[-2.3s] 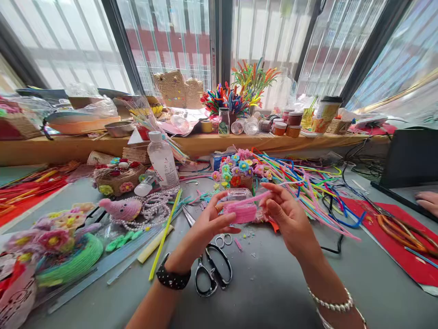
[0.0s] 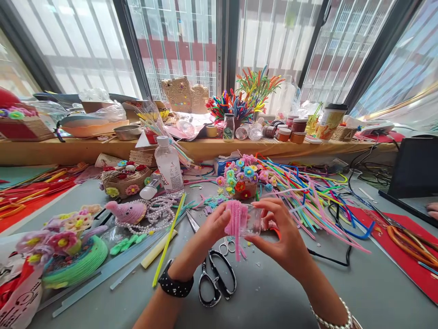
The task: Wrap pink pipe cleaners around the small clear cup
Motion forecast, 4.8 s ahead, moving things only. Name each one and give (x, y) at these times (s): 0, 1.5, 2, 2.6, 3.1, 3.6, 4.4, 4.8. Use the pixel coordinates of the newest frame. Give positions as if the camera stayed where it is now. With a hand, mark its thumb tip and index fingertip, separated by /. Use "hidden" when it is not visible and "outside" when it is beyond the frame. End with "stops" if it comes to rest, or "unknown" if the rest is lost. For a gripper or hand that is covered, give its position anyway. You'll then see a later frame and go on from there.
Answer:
left hand: (233, 210)/(244, 206) (244, 241)/(247, 211) (239, 235)/(242, 211) (238, 232)/(241, 207) (237, 232)/(241, 207) (238, 232)/(242, 206) (242, 238)/(245, 209) (241, 238)/(245, 208)
right hand: (247, 235)/(253, 209) (255, 223)/(255, 228) (252, 222)/(253, 230) (249, 228)/(247, 234) (249, 227)/(250, 235) (262, 215)/(263, 230) stops

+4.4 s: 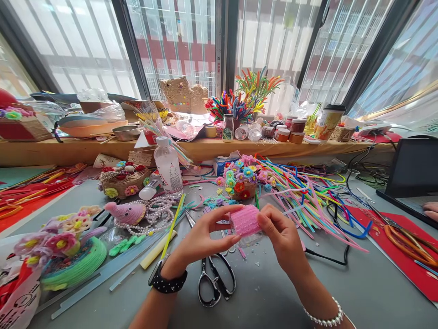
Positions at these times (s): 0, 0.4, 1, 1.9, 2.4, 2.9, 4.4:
small clear cup wrapped in pink pipe cleaners: (246, 223) (246, 222) (243, 226) (249, 213) (248, 213) (244, 207) (241, 211)
left hand: (242, 238)/(245, 209) (241, 238)/(245, 209) (247, 234)/(241, 208) (233, 213)/(231, 212) (241, 217)/(240, 218) (239, 212)/(236, 216) (248, 218)/(243, 217)
right hand: (259, 214)/(263, 232) (258, 215)/(262, 232) (251, 230)/(247, 214) (244, 230)/(257, 198) (245, 227)/(254, 196) (264, 214)/(262, 216) (261, 218)/(260, 218)

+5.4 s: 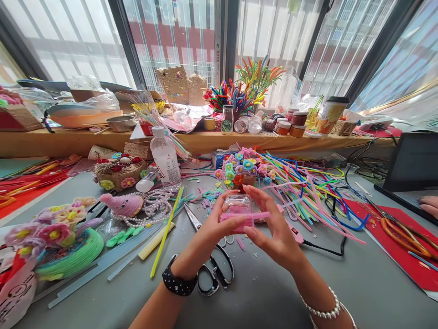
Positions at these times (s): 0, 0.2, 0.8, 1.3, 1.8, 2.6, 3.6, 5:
small clear cup wrapped in pink pipe cleaners: (237, 212) (236, 211) (234, 211) (220, 201) (197, 191) (192, 189) (198, 194) (209, 196)
large black-handled scissors: (211, 260) (211, 260) (211, 260) (211, 260) (207, 253) (250, 213) (236, 226) (238, 227)
left hand: (246, 214)/(239, 193) (244, 213)/(234, 192) (242, 214)/(232, 195) (226, 203)/(216, 186) (200, 189)/(192, 179) (191, 187)/(181, 177) (209, 192)/(196, 176) (218, 197)/(207, 181)
right hand: (245, 227)/(249, 189) (260, 211)/(259, 204) (255, 214)/(254, 214) (250, 210)/(249, 207) (215, 272)/(214, 260) (250, 237)/(248, 234) (242, 263)/(243, 242) (243, 260)/(248, 250)

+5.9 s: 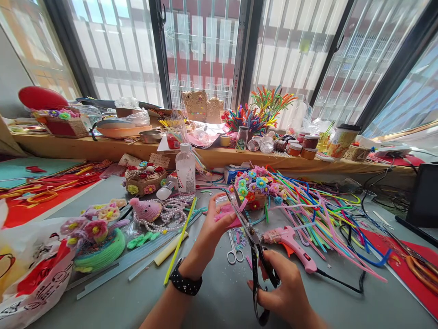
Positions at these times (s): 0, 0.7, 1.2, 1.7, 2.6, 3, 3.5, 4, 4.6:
small clear cup wrapped in pink pipe cleaners: (227, 209) (227, 210) (229, 212) (225, 208) (231, 217) (244, 227) (248, 219) (249, 223) (246, 228)
large black-handled scissors: (253, 241) (252, 243) (253, 244) (260, 252) (217, 258) stops
left hand: (238, 212)/(227, 193) (238, 212)/(228, 194) (239, 213)/(228, 196) (233, 207)/(222, 193) (232, 214)/(241, 200) (247, 228)/(244, 208) (255, 234)/(247, 201) (257, 245)/(249, 205) (258, 242)/(252, 208)
right hand: (255, 279)/(262, 277) (251, 283)/(260, 276) (253, 280)/(262, 278) (254, 269)/(258, 269) (237, 243)/(242, 221) (252, 240)/(252, 212) (252, 232)/(259, 209) (263, 222)/(262, 228) (259, 228)/(255, 234)

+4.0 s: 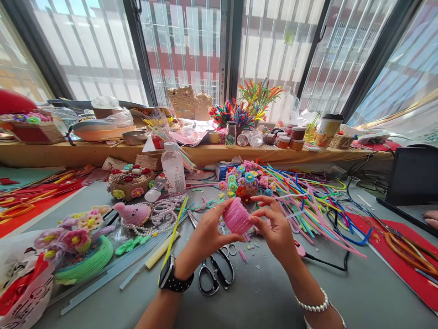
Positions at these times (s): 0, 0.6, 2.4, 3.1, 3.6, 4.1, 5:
small clear cup wrapped in pink pipe cleaners: (238, 218) (235, 223) (172, 203) (172, 202) (179, 199) (198, 195) (227, 213)
long pink pipe cleaner: hidden hidden hidden (192, 167) (246, 146) outside (235, 270)
left hand: (246, 239)/(238, 200) (247, 236)/(241, 203) (154, 200)/(172, 187) (150, 200)/(168, 188) (160, 194)/(173, 189) (186, 189)/(190, 190) (227, 208)/(229, 198)
right hand: (251, 216)/(250, 222) (247, 222)/(243, 228) (208, 188)/(212, 183) (199, 156)/(198, 158) (273, 99)/(273, 113) outside (239, 207)/(242, 204)

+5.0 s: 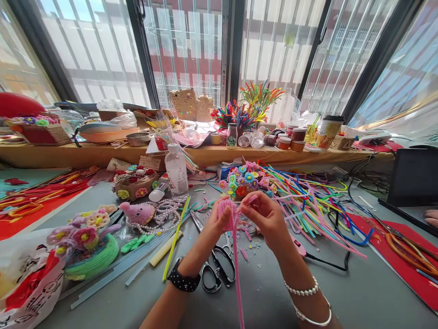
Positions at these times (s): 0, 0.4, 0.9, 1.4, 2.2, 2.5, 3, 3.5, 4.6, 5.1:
small clear cup wrapped in pink pipe cleaners: (229, 213) (234, 218) (236, 221) (232, 218) (225, 211) (228, 210) (232, 214) (236, 219) (232, 215) (234, 216)
long pink pipe cleaner: (237, 267) (254, 276) (247, 279) (247, 276) (232, 266) (227, 268) (282, 273) (271, 277) (238, 278) (247, 273)
left hand: (229, 207)/(231, 198) (244, 223)/(237, 201) (245, 229)/(235, 202) (237, 208)/(236, 203) (225, 198)/(229, 200) (225, 198)/(230, 199) (233, 203)/(234, 205) (242, 211)/(242, 211) (237, 206)/(234, 205) (237, 206)/(235, 208)
right hand: (240, 207)/(243, 203) (241, 208)/(241, 211) (244, 204)/(243, 207) (248, 205)/(249, 196) (268, 192)/(267, 185) (265, 190)/(264, 190) (281, 195)/(272, 199) (249, 205)/(250, 203) (249, 203)/(250, 205) (257, 204)/(257, 201)

